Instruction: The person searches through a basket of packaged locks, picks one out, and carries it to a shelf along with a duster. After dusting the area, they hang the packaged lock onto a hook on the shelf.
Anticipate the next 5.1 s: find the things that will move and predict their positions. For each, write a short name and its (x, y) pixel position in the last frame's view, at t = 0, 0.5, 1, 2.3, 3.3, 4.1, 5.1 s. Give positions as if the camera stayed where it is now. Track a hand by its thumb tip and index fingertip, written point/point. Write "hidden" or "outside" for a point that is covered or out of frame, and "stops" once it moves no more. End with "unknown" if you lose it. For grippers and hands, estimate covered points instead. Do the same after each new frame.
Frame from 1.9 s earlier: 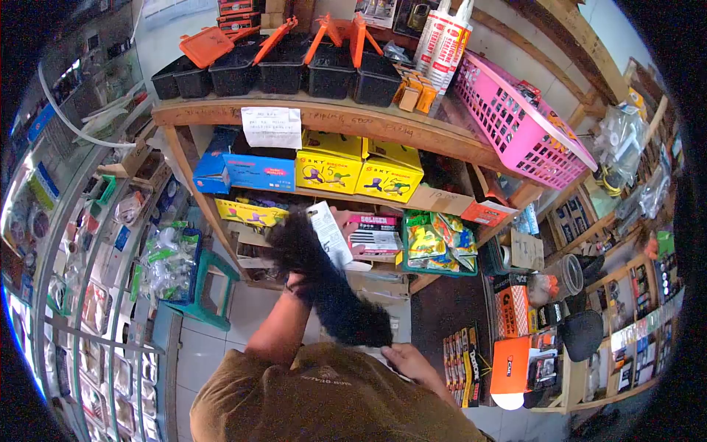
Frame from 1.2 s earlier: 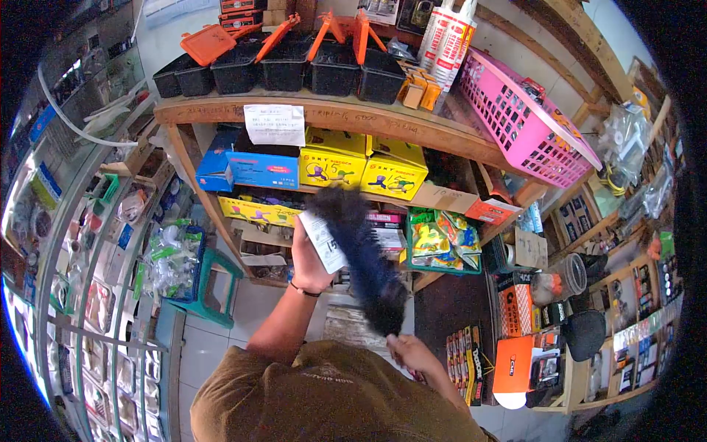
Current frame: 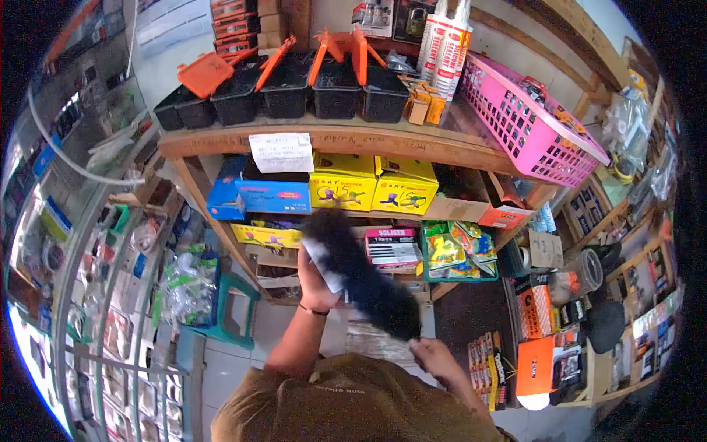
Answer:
black feather duster with pink handle: (365, 281) (371, 198) (359, 186) (365, 197) stops
HONA padlock in red blister pack: (323, 267) (282, 316) (279, 296) hidden outside outside hidden
left hand: (302, 241)/(335, 229) (268, 303)/(285, 300) (283, 295)/(282, 281) unknown
right hand: (410, 344)/(413, 357) (374, 238)/(378, 245) (347, 187)/(364, 168) unknown

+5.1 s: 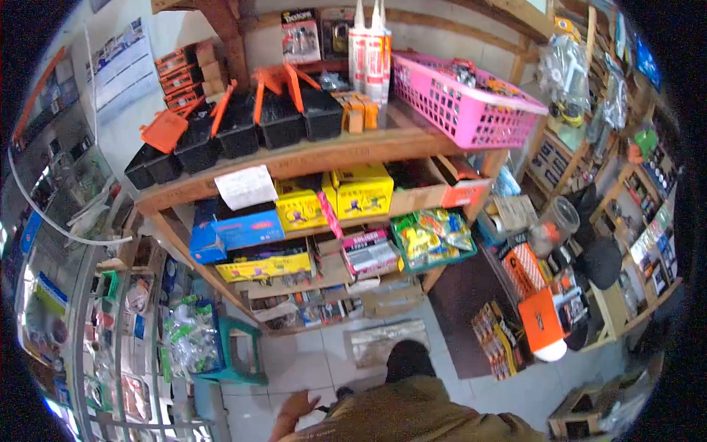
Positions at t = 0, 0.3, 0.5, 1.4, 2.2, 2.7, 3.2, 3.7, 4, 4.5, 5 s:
HONA padlock in red blister pack: hidden hidden hidden (485, 46) (450, 82) (466, 66) (472, 68) stops
HONA padlock in red blister pack: hidden hidden hidden (475, 47) (455, 63) (432, 89) (438, 81) (434, 69) (447, 68) (439, 63) (436, 78)
left hand: (319, 398)/(306, 389) (344, 338)/(332, 320) (369, 359)/(366, 343) (490, 76)/(489, 75) (447, 78)/(441, 80) (415, 81)/(410, 83) (425, 70)/(421, 74) (423, 55)/(422, 59) (438, 57)/(438, 61) (432, 50)/(424, 57) (430, 62)/(426, 65)
right hand: (465, 385)/(464, 383) (445, 375)/(449, 374) (455, 357)/(454, 360) (506, 74)/(505, 70) (455, 80)/(447, 71) (468, 57)/(469, 62) stops

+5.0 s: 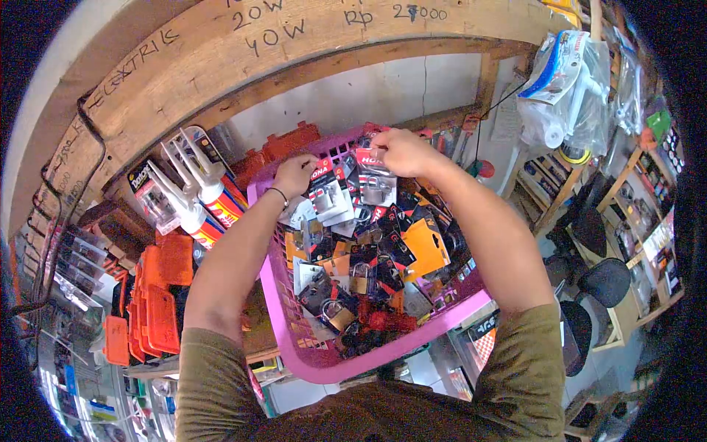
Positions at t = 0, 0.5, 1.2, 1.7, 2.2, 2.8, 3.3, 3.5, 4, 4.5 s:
HONA padlock in red blister pack: (376, 177) (379, 165) (295, 381) outside (226, 425) (316, 267) (317, 257) (314, 255) (332, 263) (315, 339)
HONA padlock in red blister pack: hidden hidden hidden hidden hidden (365, 173) (358, 157) (361, 143) (349, 192) (320, 277)
left hand: (317, 162)/(317, 162) (321, 181)/(318, 180) (214, 401)/(236, 389) outside (181, 420)/(247, 427) (309, 242)/(339, 264) (306, 232)/(335, 247) (303, 231)/(332, 244) (328, 248)/(327, 241) (260, 271)/(321, 253)
right hand: (374, 154)/(378, 153) (379, 137)/(381, 137) (282, 413)/(273, 399) outside (280, 340)/(307, 326) (354, 148)/(360, 142) (355, 145)/(363, 149) (363, 118)/(371, 112) (343, 157)/(339, 150) (292, 230)/(292, 222)

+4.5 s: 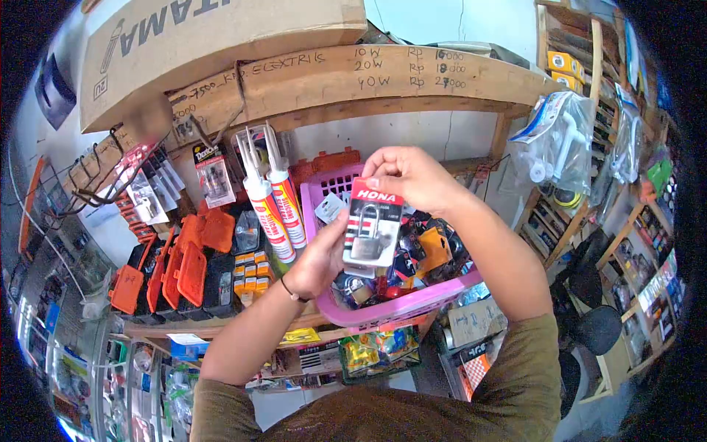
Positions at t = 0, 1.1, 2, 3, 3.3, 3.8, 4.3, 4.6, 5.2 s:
black feather duster with pink handle: (254, 361) (254, 361) (275, 408) (277, 421) (267, 437) (269, 440) (279, 438) outside outside
HONA padlock in red blister pack: (373, 223) (202, 401) hidden (218, 423) outside outside outside outside outside
left hand: (339, 207)/(374, 211) (178, 398)/(204, 384) (227, 392)/(236, 379) (204, 422)/(214, 411) (186, 438)/(192, 429) (202, 440)/(216, 426) outside/(220, 432) stops
right hand: (368, 184)/(367, 181) (260, 354)/(268, 364) outside outside outside outside outside outside outside

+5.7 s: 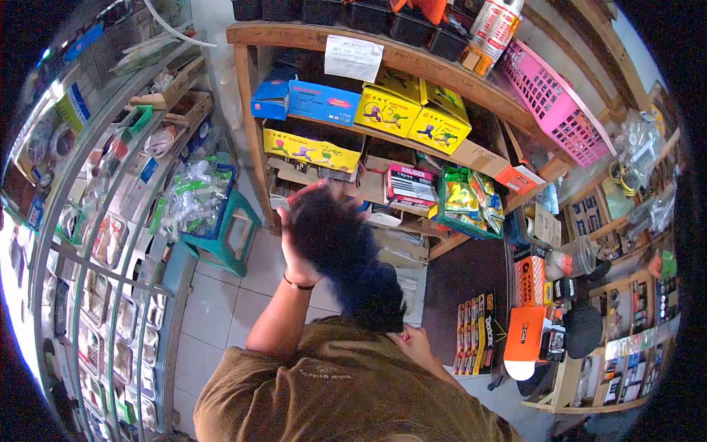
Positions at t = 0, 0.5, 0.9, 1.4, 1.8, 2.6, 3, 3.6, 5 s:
black feather duster with pink handle: (348, 263) (356, 259) (341, 274) (322, 281) (362, 243) (362, 235) (328, 273) (356, 268) (379, 265)
HONA padlock in red blister pack: (315, 221) (304, 228) (318, 219) (308, 223) (298, 229) (276, 228) (289, 207) (317, 198) (321, 230)
left hand: (279, 206)/(327, 183) (272, 206)/(319, 189) (273, 210)/(324, 185) (281, 209)/(324, 195) (263, 211)/(305, 188) (236, 211)/(272, 185) (264, 200)/(305, 184) (308, 192)/(337, 185) (294, 214)/(327, 203)
right hand: (389, 333)/(403, 337) (388, 332)/(401, 336) (389, 336)/(401, 337) (384, 334)/(398, 334) (385, 329)/(398, 335) (383, 321)/(394, 326) (380, 329)/(395, 328) (395, 330)/(411, 339) (390, 342)/(404, 353)

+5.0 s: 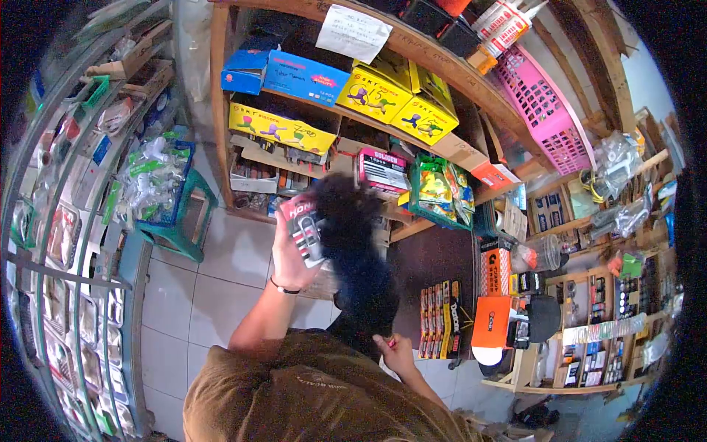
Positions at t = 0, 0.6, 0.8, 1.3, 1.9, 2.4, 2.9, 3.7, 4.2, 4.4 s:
black feather duster with pink handle: (358, 260) (358, 253) (362, 257) (332, 272) (373, 237) (375, 248) (368, 270) (372, 273) (385, 256) (409, 232)
HONA padlock in red blister pack: (306, 230) (314, 227) (315, 224) (333, 212) (329, 212) (348, 211) (390, 212) (449, 224) (435, 197) (422, 214)
left hand: (275, 210)/(313, 198) (276, 210)/(322, 198) (288, 202)/(324, 188) (295, 197)/(331, 186) (289, 188)/(331, 176) (326, 181)/(363, 175) (372, 192)/(401, 193) (432, 210)/(460, 200) (425, 206)/(441, 189) (392, 195)/(429, 184)
right hand: (373, 340)/(387, 350) (378, 339)/(388, 345) (378, 338)/(391, 348) (372, 341)/(389, 347) (380, 326)/(393, 339) (384, 333)/(397, 345) (393, 348)/(402, 360) (419, 327)/(423, 329) (423, 320)/(429, 321) (424, 313)/(426, 316)

